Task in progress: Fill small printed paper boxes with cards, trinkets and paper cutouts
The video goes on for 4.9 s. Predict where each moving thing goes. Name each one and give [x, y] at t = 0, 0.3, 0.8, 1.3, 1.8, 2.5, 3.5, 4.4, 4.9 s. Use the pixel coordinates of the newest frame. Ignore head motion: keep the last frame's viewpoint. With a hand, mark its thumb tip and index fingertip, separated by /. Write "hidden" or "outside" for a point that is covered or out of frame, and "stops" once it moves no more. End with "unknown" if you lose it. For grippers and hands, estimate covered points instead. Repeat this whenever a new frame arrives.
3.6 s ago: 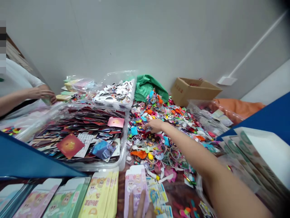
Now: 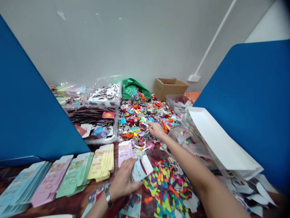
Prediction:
light blue printed paper box: [141, 170] [140, 168] [139, 169] [139, 167] [138, 167] [114, 197] hidden [117, 209] [120, 210]
white paper cutout: hidden hidden [139, 112] [133, 134] [169, 79] hidden hidden hidden hidden
pink paper cutout: [150, 145] [150, 145] [150, 145] [150, 145] [150, 145] [150, 145] [169, 79] hidden hidden
left hand: [141, 180]/[139, 158] [136, 179]/[135, 160] [134, 176]/[135, 162] [132, 173]/[135, 164] [134, 172]/[135, 160] [120, 205]/[111, 181] unknown
right hand: [148, 126]/[146, 124] [144, 118]/[146, 117] [144, 116]/[144, 116] [137, 127]/[137, 127] [146, 115]/[146, 112] [155, 152]/[153, 150] [167, 98]/[170, 94] unknown

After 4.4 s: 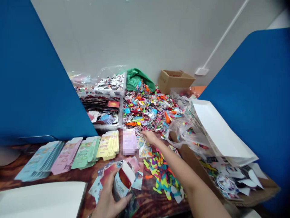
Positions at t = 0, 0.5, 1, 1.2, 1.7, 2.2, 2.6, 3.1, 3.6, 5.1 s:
light blue printed paper box: [123, 180] [125, 181] [124, 179] [125, 170] [122, 173] [123, 194] [134, 194] [129, 199] [125, 202] [130, 192]
left hand: [127, 190]/[119, 167] [127, 192]/[122, 169] [127, 188]/[120, 166] [129, 181]/[123, 159] [125, 182]/[118, 161] [127, 198]/[119, 178] [138, 201]/[128, 179] [133, 210]/[124, 183] [125, 212]/[122, 186] [133, 200]/[127, 177]

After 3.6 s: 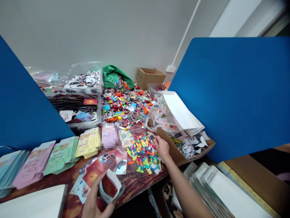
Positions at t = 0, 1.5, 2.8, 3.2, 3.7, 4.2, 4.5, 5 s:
light blue printed paper box: [110, 187] [114, 176] [121, 161] [118, 164] [116, 165] [117, 163] [113, 164] [114, 163]
small colorful trinket: hidden [141, 153] [126, 158] hidden hidden hidden hidden hidden
small white paper piece: hidden hidden hidden hidden [119, 125] [124, 118] hidden hidden
left hand: [110, 195]/[105, 174] [117, 182]/[110, 165] [119, 169]/[117, 153] [119, 169]/[115, 154] [116, 171]/[110, 156] [116, 172]/[111, 155] [112, 172]/[107, 157] [113, 171]/[107, 155]
right hand: [154, 140]/[154, 136] [140, 155]/[141, 159] [129, 157]/[128, 160] [124, 155]/[119, 154] [119, 125]/[120, 126] [125, 117]/[125, 118] [120, 126]/[119, 126] unknown

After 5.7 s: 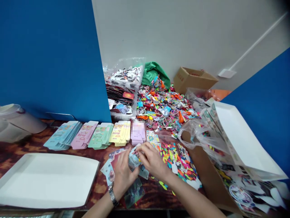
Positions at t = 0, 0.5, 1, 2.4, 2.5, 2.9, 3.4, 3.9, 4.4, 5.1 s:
light blue printed paper box: [135, 157] [135, 159] [138, 164] [139, 167] [139, 166] [137, 168] [136, 167] [134, 170] [112, 184] [79, 183]
hair tie with yellow charm: [137, 153] [141, 160] [139, 161] [142, 168] [142, 167] hidden hidden hidden hidden hidden
left hand: [135, 164]/[131, 148] [136, 166]/[131, 149] [139, 170]/[134, 150] [135, 172]/[136, 156] [136, 172]/[135, 156] [136, 173]/[133, 154] [136, 173]/[130, 153] [136, 177]/[128, 156] [115, 191]/[103, 171] [80, 189]/[73, 171]
right hand: [140, 151]/[136, 152] [142, 163]/[139, 158] [143, 170]/[139, 163] [143, 164]/[138, 154] [144, 163]/[140, 153] [142, 164]/[137, 161] [143, 169]/[138, 158] [139, 175]/[137, 160] [127, 188]/[127, 171] [124, 191]/[121, 176]

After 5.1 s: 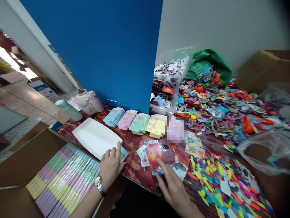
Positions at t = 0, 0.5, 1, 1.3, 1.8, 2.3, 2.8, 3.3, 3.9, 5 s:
light blue printed paper box: [113, 116] [113, 116] [116, 111] [123, 113] [167, 145] [167, 150] [167, 151] [165, 157] [159, 151] [176, 162]
dark red picture card: [168, 156] [168, 156] [168, 156] hidden hidden hidden hidden hidden [174, 160] hidden
left hand: [123, 158]/[120, 142] [120, 116]/[109, 109] [122, 115]/[110, 109] [129, 118]/[119, 109] [162, 151]/[163, 137] [167, 156]/[164, 138] [165, 156]/[163, 135] [171, 165]/[160, 136] [160, 159]/[157, 139] [170, 168]/[170, 149]

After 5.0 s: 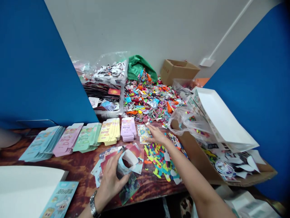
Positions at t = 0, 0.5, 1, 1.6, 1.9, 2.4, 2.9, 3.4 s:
light blue printed paper box: [127, 163] [126, 161] [125, 160] [128, 163] [128, 163] [134, 162] [133, 162] [129, 160]
small cartoon sticker card: [145, 139] [144, 135] [129, 155] hidden hidden hidden hidden hidden
small white-backed cutout: hidden hidden [165, 157] [167, 154] [164, 153] [161, 150] [136, 159] hidden
left hand: [127, 170]/[122, 152] [127, 168]/[122, 151] [125, 167]/[121, 150] [129, 169]/[124, 151] [130, 169]/[124, 152] [132, 169]/[129, 151] [128, 169]/[130, 151] [130, 167]/[125, 148]
right hand: [147, 139]/[146, 125] [147, 135]/[147, 133] [130, 151]/[125, 147] [167, 157]/[166, 148] [163, 155]/[162, 151] [159, 150]/[161, 152] [137, 162]/[136, 163] [137, 161]/[130, 156]

